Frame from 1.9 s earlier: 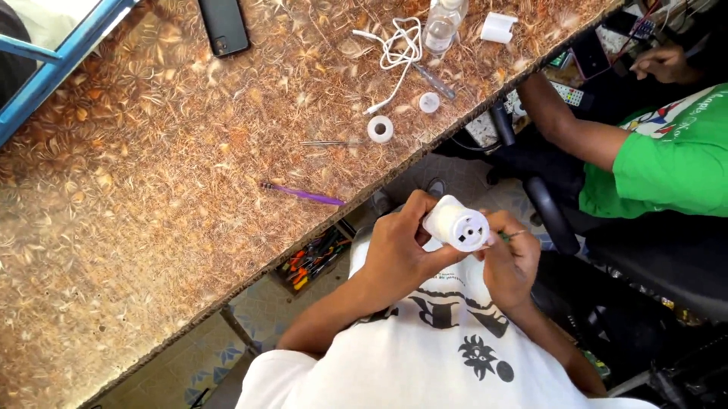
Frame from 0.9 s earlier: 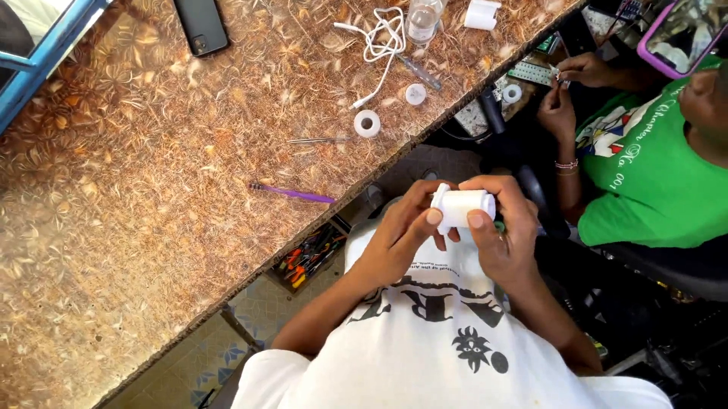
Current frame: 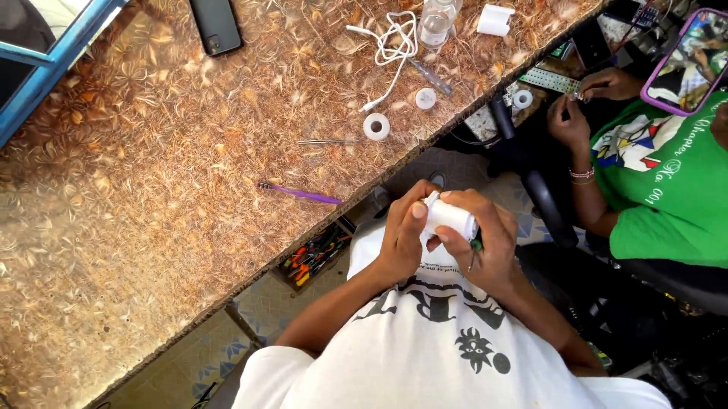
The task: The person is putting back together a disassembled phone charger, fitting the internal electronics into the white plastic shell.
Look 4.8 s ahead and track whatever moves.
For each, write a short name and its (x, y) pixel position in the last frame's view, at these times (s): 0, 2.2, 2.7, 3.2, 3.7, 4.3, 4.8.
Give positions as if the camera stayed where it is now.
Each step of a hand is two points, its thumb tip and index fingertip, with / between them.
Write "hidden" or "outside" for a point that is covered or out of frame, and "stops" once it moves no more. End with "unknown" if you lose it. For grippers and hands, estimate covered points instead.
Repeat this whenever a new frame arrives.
white plastic charger: (449, 220) (410, 197) (425, 203) (389, 223) (341, 233) (301, 225) (297, 226)
green and black screwdriver: (475, 244) hidden hidden hidden (431, 263) (399, 250) (388, 253)
left hand: (418, 207)/(450, 211) (371, 179)/(428, 188) (388, 186)/(436, 205) (359, 216)/(410, 237) (344, 218)/(366, 234) (306, 212)/(323, 225) (297, 211)/(319, 225)

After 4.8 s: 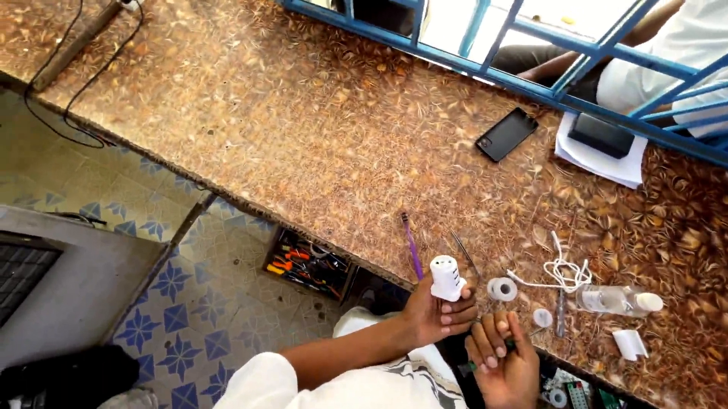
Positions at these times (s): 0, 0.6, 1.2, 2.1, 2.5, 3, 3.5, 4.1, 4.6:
white plastic charger: (446, 278) (491, 337) (514, 356) (497, 352) (481, 316) (420, 305) (352, 221) (443, 325) (369, 299)
green and black screwdriver: (471, 367) (495, 361) (518, 387) (504, 385) (501, 351) (533, 358) (462, 353) (507, 383) (519, 388)
left hand: (455, 272)/(463, 298) (486, 308)/(473, 325) (494, 348)/(524, 328) (478, 355)/(502, 328) (462, 323)/(488, 298) (411, 312)/(436, 299) (344, 239)/(364, 216) (426, 336)/(444, 316) (354, 319)/(392, 318)
right hand: (511, 312)/(504, 333) (473, 328)/(489, 317) (505, 349)/(519, 341) (481, 352)/(502, 337) (476, 330)/(504, 298) (508, 345)/(512, 313) (436, 335)/(436, 317) (490, 362)/(469, 339) (508, 358)/(487, 342)

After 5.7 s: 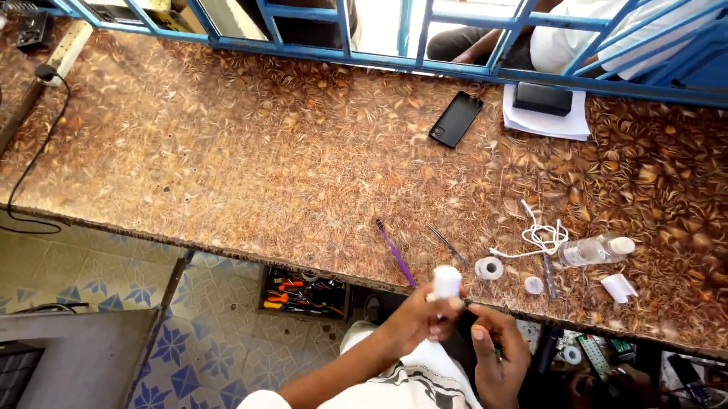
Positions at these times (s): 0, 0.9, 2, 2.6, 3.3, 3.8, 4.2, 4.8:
white plastic charger: (446, 285) (462, 327) (462, 330) (465, 331) (465, 332) (464, 335) stops
green and black screwdriver: (498, 350) (472, 345) (475, 352) (477, 351) (476, 352) (476, 356) stops
left hand: (460, 306)/(462, 299) (454, 341)/(455, 322) (459, 343)/(451, 325) (463, 341)/(452, 326) (465, 344)/(452, 327) (466, 345)/(451, 328) (463, 353)/(453, 330) (458, 355)/(454, 332)
right hand: (478, 329)/(473, 309) (451, 321)/(461, 310) (450, 327)/(462, 314) (450, 328)/(464, 314) (449, 331)/(463, 315) stops

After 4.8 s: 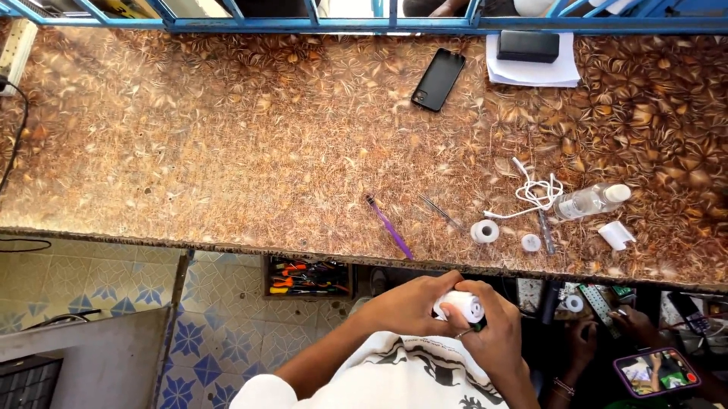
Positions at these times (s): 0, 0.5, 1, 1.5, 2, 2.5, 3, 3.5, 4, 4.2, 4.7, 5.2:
white plastic charger: (460, 307) (459, 308) (482, 296) (458, 289) (466, 284) (469, 290) (461, 282) (454, 294) (459, 302) (459, 308) (460, 308) (455, 311)
green and black screwdriver: (477, 326) (475, 328) (504, 326) hidden hidden hidden hidden (473, 336) (471, 336) (473, 344) (468, 339) (464, 345)
left hand: (458, 326)/(453, 304) (459, 324)/(449, 302) (463, 317)/(469, 272) (444, 289)/(477, 273) (455, 287)/(490, 272) (452, 294)/(500, 267) (443, 276)/(470, 252) (433, 276)/(469, 265) (446, 273)/(461, 263) (452, 270)/(475, 282) (447, 271)/(470, 294) (437, 271)/(471, 301)
right hand: (446, 307)/(461, 289) (445, 309)/(460, 291) (484, 299)/(489, 283) (449, 304)/(442, 285) (454, 296)/(453, 301) (452, 300)/(451, 295) (453, 300)/(460, 281) (449, 306)/(461, 279) (442, 312)/(466, 283) (440, 314)/(462, 287) (439, 311)/(460, 284) (439, 318)/(458, 290)

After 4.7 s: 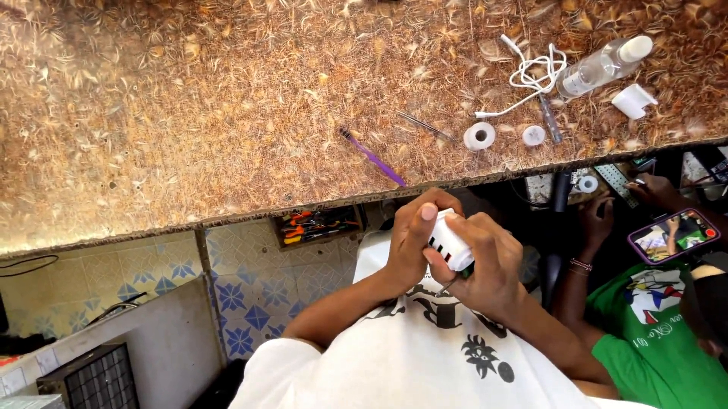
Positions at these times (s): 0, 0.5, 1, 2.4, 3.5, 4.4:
white plastic charger: (450, 241) (446, 244) (449, 236) (445, 245) (441, 249) (444, 255)
green and black screwdriver: (464, 273) (461, 279) (464, 268) (460, 277) (453, 283) (459, 289)
left hand: (429, 204)/(462, 220) (419, 206)/(465, 227) (421, 198)/(462, 214) (430, 200)/(468, 229) (428, 204)/(464, 231) (425, 215)/(465, 240)
right hand: (428, 250)/(447, 215) (430, 256)/(446, 221) (426, 240)/(445, 211) (426, 246)/(440, 218) (423, 252)/(441, 227) (429, 264)/(444, 232)

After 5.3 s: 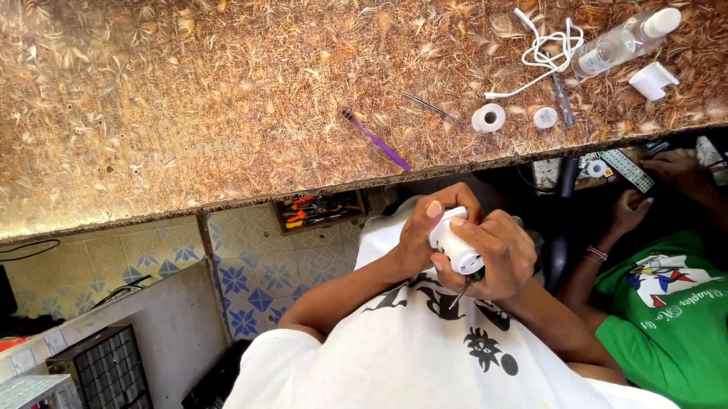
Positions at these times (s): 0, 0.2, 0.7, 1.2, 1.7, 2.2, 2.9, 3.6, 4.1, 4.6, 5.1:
white plastic charger: (456, 241) (454, 240) (456, 233) (422, 219) (428, 215) (415, 239) (313, 336) (240, 382) (223, 377) (216, 338) (197, 374)
green and black screwdriver: (473, 276) (472, 276) (483, 268) (443, 251) (447, 248) (443, 255) (340, 341) (250, 396) (234, 384) (236, 338) (205, 381)
left hand: (432, 204)/(474, 221) (430, 202)/(471, 221) (411, 176)/(437, 211) (377, 182)/(425, 181) (380, 192)/(433, 183) (369, 236)/(408, 220) (274, 342)/(306, 319) (213, 365)/(242, 356) (196, 363)/(218, 352) (177, 335)/(200, 320) (173, 366)/(192, 348)
right hand: (438, 255)/(453, 221) (436, 255)/(452, 223) (454, 248)/(461, 207) (402, 233)/(425, 198) (407, 225)/(421, 192) (402, 243)/(405, 216) (308, 353)/(300, 328) outside/(218, 384) (213, 406)/(200, 374) (211, 350)/(203, 327) (186, 401)/(177, 372)

